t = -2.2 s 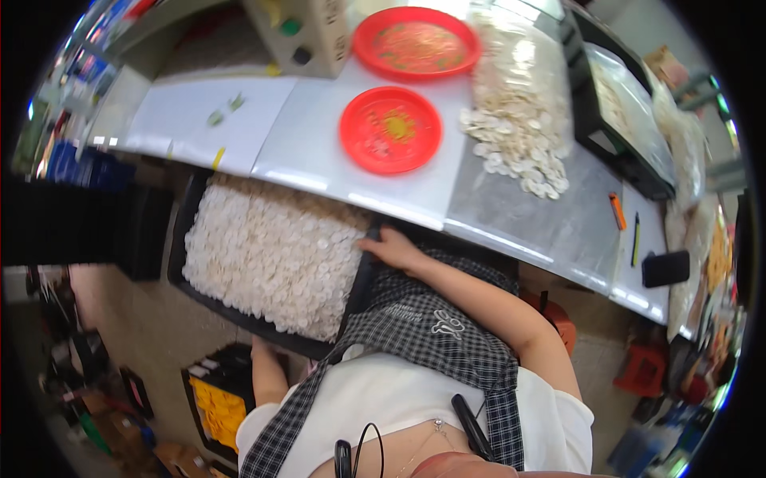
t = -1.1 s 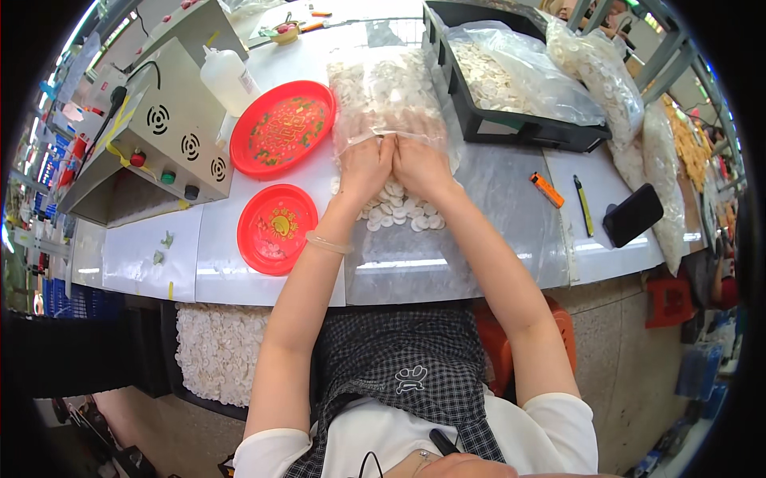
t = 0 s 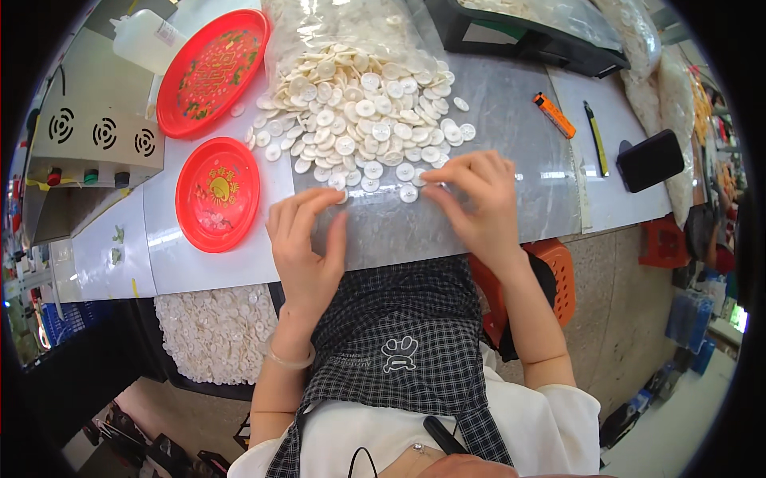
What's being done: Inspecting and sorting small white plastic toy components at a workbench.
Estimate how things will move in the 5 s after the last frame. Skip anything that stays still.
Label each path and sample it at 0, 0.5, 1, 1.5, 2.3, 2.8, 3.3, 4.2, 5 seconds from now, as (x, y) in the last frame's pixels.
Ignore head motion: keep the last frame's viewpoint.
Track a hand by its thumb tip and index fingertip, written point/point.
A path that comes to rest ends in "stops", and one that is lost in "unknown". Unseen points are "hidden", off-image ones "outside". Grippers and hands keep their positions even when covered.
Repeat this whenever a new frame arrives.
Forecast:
white plastic disc: (420, 177) (421, 201) (432, 192) (424, 194) hidden hidden hidden hidden hidden
white plastic disc: (341, 195) (377, 187) (382, 211) (363, 228) (354, 234) hidden hidden (352, 241) hidden
white plastic disc: hidden hidden hidden hidden (404, 170) (412, 187) (439, 189) hidden hidden
white plastic disc: hidden hidden hidden hidden hidden (376, 175) (378, 208) (346, 223) hidden
handful of white discs: hidden hidden hidden hidden hidden hidden hidden (483, 201) (443, 229)
left hand: (340, 220)/(337, 194) (369, 196)/(363, 187) (371, 215)/(372, 211) (350, 229)/(378, 225) (339, 234)/(367, 230) (366, 192)/(366, 177) (375, 206)/(371, 206) (338, 204)/(362, 219) (361, 219)/(352, 214)
right hand: (435, 190)/(434, 177) (424, 200)/(429, 195) (435, 190)/(416, 190) (429, 193)/(414, 194) (481, 181)/(456, 185) (421, 187)/(426, 179) (447, 183)/(424, 191) (505, 174)/(480, 171) (442, 192)/(424, 203)

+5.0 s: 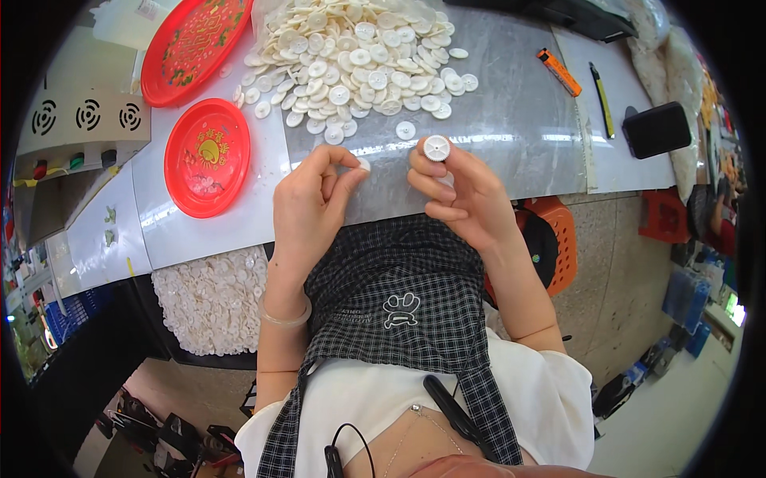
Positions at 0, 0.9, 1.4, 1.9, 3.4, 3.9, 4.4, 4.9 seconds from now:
white plastic disc: (436, 148) (438, 165) hidden hidden hidden hidden hidden hidden
white plastic disc: (364, 165) (357, 170) (366, 181) (344, 185) hidden hidden hidden hidden
white plastic disc: hidden hidden hidden hidden hidden (336, 122) (343, 159) (343, 168)
white plastic disc: hidden hidden hidden hidden hidden (404, 121) (401, 124) (416, 154)
handful of white discs: hidden (354, 217) (359, 222) (337, 216) (331, 207) (329, 204) (327, 202) (329, 218)
handful of white discs: (445, 180) (441, 186) (459, 157) hidden (499, 136) (475, 147) hidden hidden
left hand: (357, 172)/(348, 167) (348, 168)/(365, 178) (355, 176)/(377, 185) (327, 168)/(344, 179) (321, 166)/(335, 186) (333, 132)/(326, 126) (327, 160)/(352, 161) (333, 168)/(351, 171)
right hand: (444, 141)/(425, 153) (448, 145)/(430, 169) (425, 143)/(417, 147) (411, 146)/(421, 143) (461, 109)/(457, 111) (430, 149)/(436, 136) (407, 131)/(413, 120) (427, 146)/(405, 157)

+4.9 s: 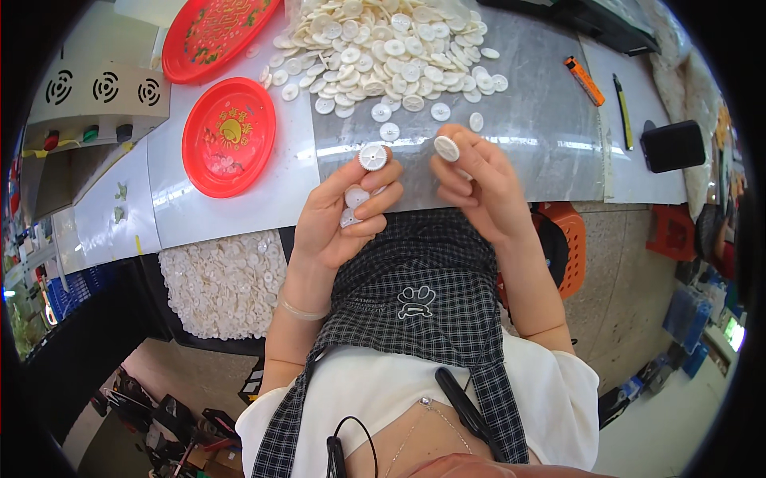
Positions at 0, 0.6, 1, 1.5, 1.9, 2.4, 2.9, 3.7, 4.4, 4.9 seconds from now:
white plastic disc: (389, 131) (389, 131) (391, 131) (385, 152) (361, 170) hidden hidden hidden hidden hidden
white plastic disc: (476, 121) (476, 121) (476, 121) (471, 126) (458, 147) (447, 152) hidden hidden hidden hidden
white plastic disc: (381, 112) (381, 112) (381, 112) (381, 112) (381, 112) (387, 115) (383, 142) hidden hidden hidden
white plastic disc: (440, 111) (440, 111) (440, 111) (440, 111) (440, 111) (440, 111) (442, 112) (449, 133) (474, 131) hidden
white plastic disc: hidden hidden hidden hidden hidden hidden (388, 105) (388, 105) (389, 139) (363, 150)
white plastic disc: hidden hidden hidden hidden hidden hidden (412, 103) (412, 103) (412, 103) (404, 119)
handful of white discs: (354, 206) (346, 161) (354, 176) (368, 201) (361, 194) (363, 194) (364, 193) hidden hidden (345, 204)
handful of white discs: hidden (458, 183) (479, 167) (503, 148) (487, 164) (481, 169) (489, 142) (465, 170) (479, 155) (447, 126)
left hand: (362, 155)/(381, 160) (380, 144)/(369, 129) (388, 139)/(378, 132) (372, 150)/(394, 156) (358, 143)/(370, 161) (380, 121)/(371, 115) (363, 140)/(389, 145) (363, 125)/(374, 135) (385, 146)/(375, 139) (351, 149)/(367, 157)
right hand: (458, 141)/(435, 151) (462, 142)/(446, 160) (504, 142)/(492, 146) (465, 139)/(476, 118) (453, 159)/(447, 132) (428, 179)/(437, 146) (449, 135)/(453, 120) (455, 125)/(427, 138) (477, 117)/(455, 121) (414, 126)/(422, 117)

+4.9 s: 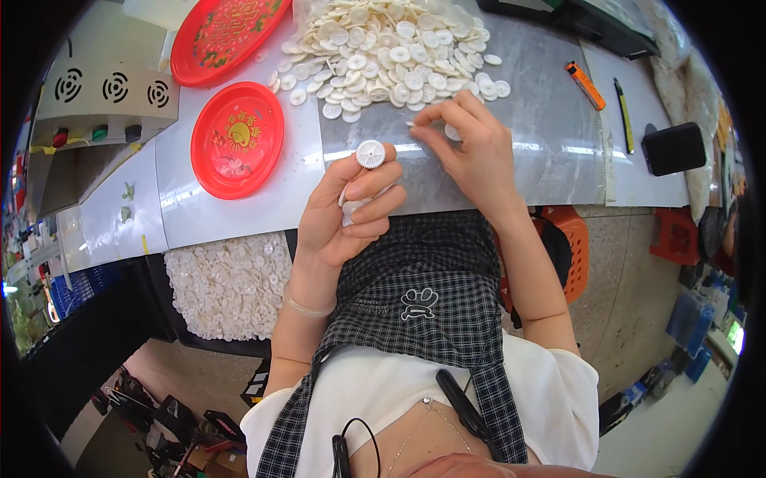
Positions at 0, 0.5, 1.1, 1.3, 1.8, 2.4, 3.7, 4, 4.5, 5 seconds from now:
white plastic disc: (410, 124) (412, 131) (443, 131) (443, 134) hidden hidden hidden hidden hidden hidden
white plastic disc: hidden hidden hidden (368, 123) (360, 146) (362, 143) hidden hidden hidden hidden
handful of white discs: (353, 206) (342, 203) (346, 192) (348, 187) (352, 178) hidden (367, 197) (237, 225) hidden hidden
handful of white discs: (452, 131) (448, 139) (450, 178) (448, 180) (470, 175) (454, 154) (458, 169) (451, 174) hidden hidden
left hand: (359, 152)/(375, 160) (347, 154)/(352, 168) (340, 113)/(326, 108) (370, 128)/(354, 125) (345, 129)/(358, 152) (347, 140)/(356, 136) (367, 159)/(399, 155) (199, 202)/(232, 210) (196, 288)/(206, 279) (351, 161)/(341, 137)
right hand: (420, 130)/(428, 122) (418, 138)/(428, 128) (447, 125)/(435, 143) (447, 128)/(435, 143) (459, 140)/(437, 144) (415, 142)/(424, 137) (477, 131)/(437, 143) (494, 121)/(423, 158) (233, 258)/(242, 282) (417, 153)/(422, 142)

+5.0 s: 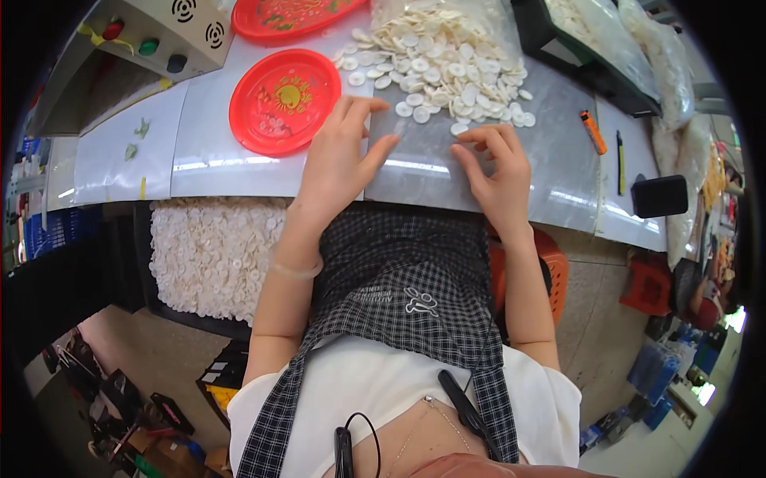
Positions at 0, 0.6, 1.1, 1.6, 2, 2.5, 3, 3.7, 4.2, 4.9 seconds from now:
pile of white plastic discs: (443, 66) (443, 66) (443, 66) (443, 66) (443, 66) (443, 66) (460, 61) (444, 83) (448, 87) (455, 88)
small red plate: (285, 102) (285, 102) (285, 102) (285, 102) (285, 102) (281, 117) (284, 96) (335, 79) stops
left hand: (396, 146)/(391, 124) (396, 139)/(399, 133) (380, 143)/(410, 128) (334, 52)/(333, 34) (311, 49)/(307, 45) (291, 84)/(288, 69) (328, 134)/(314, 97) (371, 128)/(366, 93) (401, 160)/(407, 145) (422, 166)/(424, 158)
right hand: (454, 154)/(461, 146) (467, 140)/(469, 132) (462, 149)/(468, 139) (454, 130)/(463, 123) (319, 38)/(333, 27) (318, 52)/(333, 40) (337, 76)/(345, 63) (496, 65)/(499, 65) (505, 109)/(504, 114) (522, 106)/(517, 112)

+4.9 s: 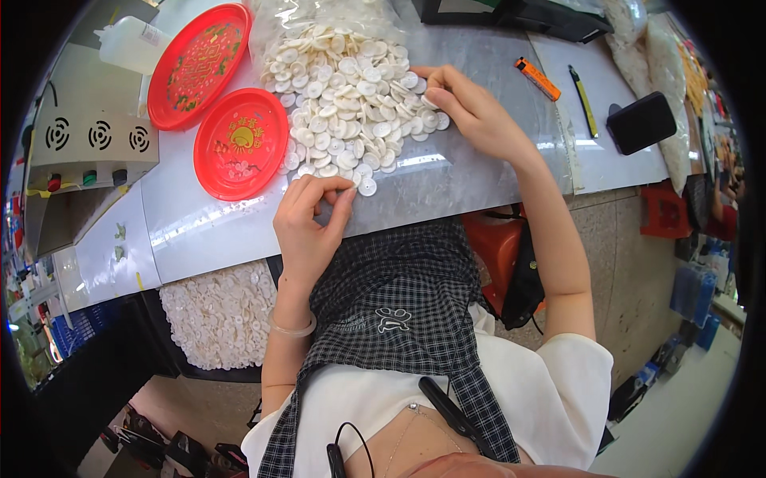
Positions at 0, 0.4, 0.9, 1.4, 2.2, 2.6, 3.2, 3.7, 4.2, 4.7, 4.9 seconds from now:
white plastic disc: hidden (346, 226) (335, 238) (335, 242) (323, 246) (318, 248) (316, 244) (312, 245) hidden hidden hidden
white plastic disc: hidden (422, 166) (406, 184) (439, 200) hidden hidden hidden (426, 210) hidden hidden hidden
white plastic disc: (367, 186) (367, 186) (367, 186) (367, 186) (369, 182) (392, 187) (386, 199) (379, 210) (423, 183) hidden hidden
left hand: (349, 195)/(346, 188) (324, 204)/(347, 179) (317, 217)/(341, 184) (288, 197)/(335, 185) (314, 233)/(321, 191) (279, 207)/(317, 181) (279, 200)/(315, 187) (287, 198)/(315, 201) (335, 203)/(337, 190) (347, 193)/(339, 173) (340, 188)/(333, 174)
right hand: (432, 88)/(433, 95) (429, 156)/(411, 168) (414, 166)/(394, 187) (436, 162)/(423, 173) (376, 196)/(381, 179) (397, 198)/(391, 171) (388, 213)/(388, 184) (376, 233)/(380, 195) (406, 199)/(410, 163) (374, 181)/(374, 172) (384, 184)/(386, 177)

